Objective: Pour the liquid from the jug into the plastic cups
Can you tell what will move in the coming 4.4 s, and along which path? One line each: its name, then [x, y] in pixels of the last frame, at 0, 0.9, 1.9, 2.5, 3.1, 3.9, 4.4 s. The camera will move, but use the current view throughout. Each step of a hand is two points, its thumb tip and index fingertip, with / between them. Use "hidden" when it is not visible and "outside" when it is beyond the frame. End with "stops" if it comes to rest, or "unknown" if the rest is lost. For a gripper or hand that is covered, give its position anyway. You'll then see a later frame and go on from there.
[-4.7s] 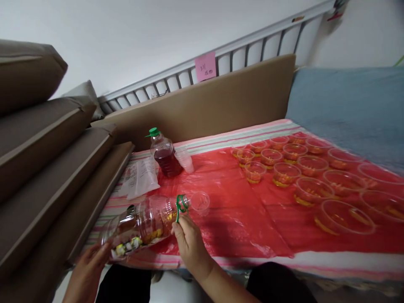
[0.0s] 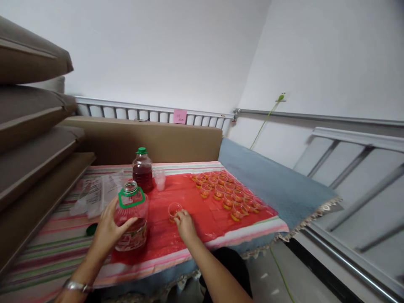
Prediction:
open clear jug with green handle: [131, 219] [131, 214] [131, 205] [128, 214] stops
clear plastic cup: [175, 212] [213, 200] hidden hidden hidden hidden hidden
stack of clear plastic cups: [160, 178] [160, 178] [169, 173] [175, 188] [189, 197] [185, 203] [186, 195]
right hand: [178, 219]/[174, 217] [216, 201]/[216, 199] [170, 173]/[171, 174] [174, 189]/[176, 189] [190, 200]/[191, 200] [188, 206]/[188, 207] [184, 205]/[185, 207]

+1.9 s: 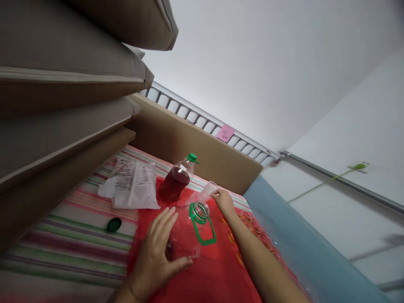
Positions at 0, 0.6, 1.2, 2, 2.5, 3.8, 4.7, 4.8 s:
open clear jug with green handle: [188, 234] [182, 246] [182, 246] [182, 248] [182, 248] [182, 241] stops
stack of clear plastic cups: [207, 193] [211, 216] [227, 239] [221, 244] [233, 239] hidden hidden hidden
left hand: [188, 254]/[177, 214] [182, 247]/[177, 215] [183, 248]/[178, 214] [183, 248]/[178, 214] [183, 249]/[178, 214] [180, 252]/[175, 214] [181, 252]/[174, 216] [182, 254]/[175, 216]
right hand: [212, 195]/[212, 196] [216, 220]/[217, 221] [234, 248]/[235, 248] [231, 255]/[231, 258] [236, 258]/[236, 262] [195, 202]/[194, 201] [184, 202]/[185, 197] unknown

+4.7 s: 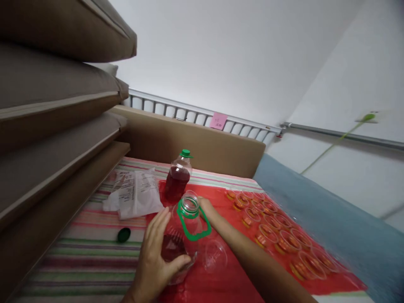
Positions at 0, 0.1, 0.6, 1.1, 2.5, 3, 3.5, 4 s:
open clear jug with green handle: [182, 238] [182, 240] [181, 240] [181, 241] [182, 240] [180, 246] [197, 263] [206, 276]
short stack of clear plastic cups: [197, 195] [197, 195] [197, 197] [209, 198] [230, 218] stops
left hand: [184, 248]/[169, 214] [185, 250]/[170, 215] [184, 249]/[170, 214] [183, 246]/[170, 214] [183, 247]/[170, 214] [178, 243]/[167, 214] [183, 254]/[174, 223] [205, 284]/[191, 245]

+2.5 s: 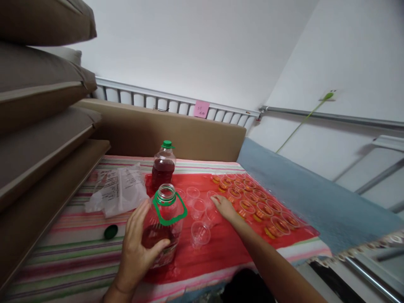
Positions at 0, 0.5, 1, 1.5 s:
open clear jug with green handle: [163, 227] [162, 233] [174, 245] [183, 254]
left hand: [165, 233]/[148, 205] [160, 230]/[146, 206] [165, 240]/[153, 213] [185, 261]/[168, 230]
right hand: [213, 198]/[211, 201] [238, 289]/[231, 294] [176, 269]/[177, 226] [194, 251]/[192, 250]

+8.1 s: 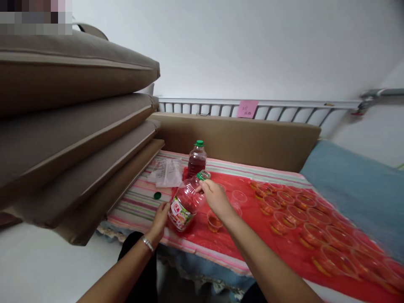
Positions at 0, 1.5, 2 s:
open clear jug with green handle: [187, 205] hidden [180, 201]
clear plastic cup: [215, 221] [265, 240] [296, 243]
right hand: [201, 179]/[197, 189] [262, 246]/[258, 246] [299, 249]/[294, 248]

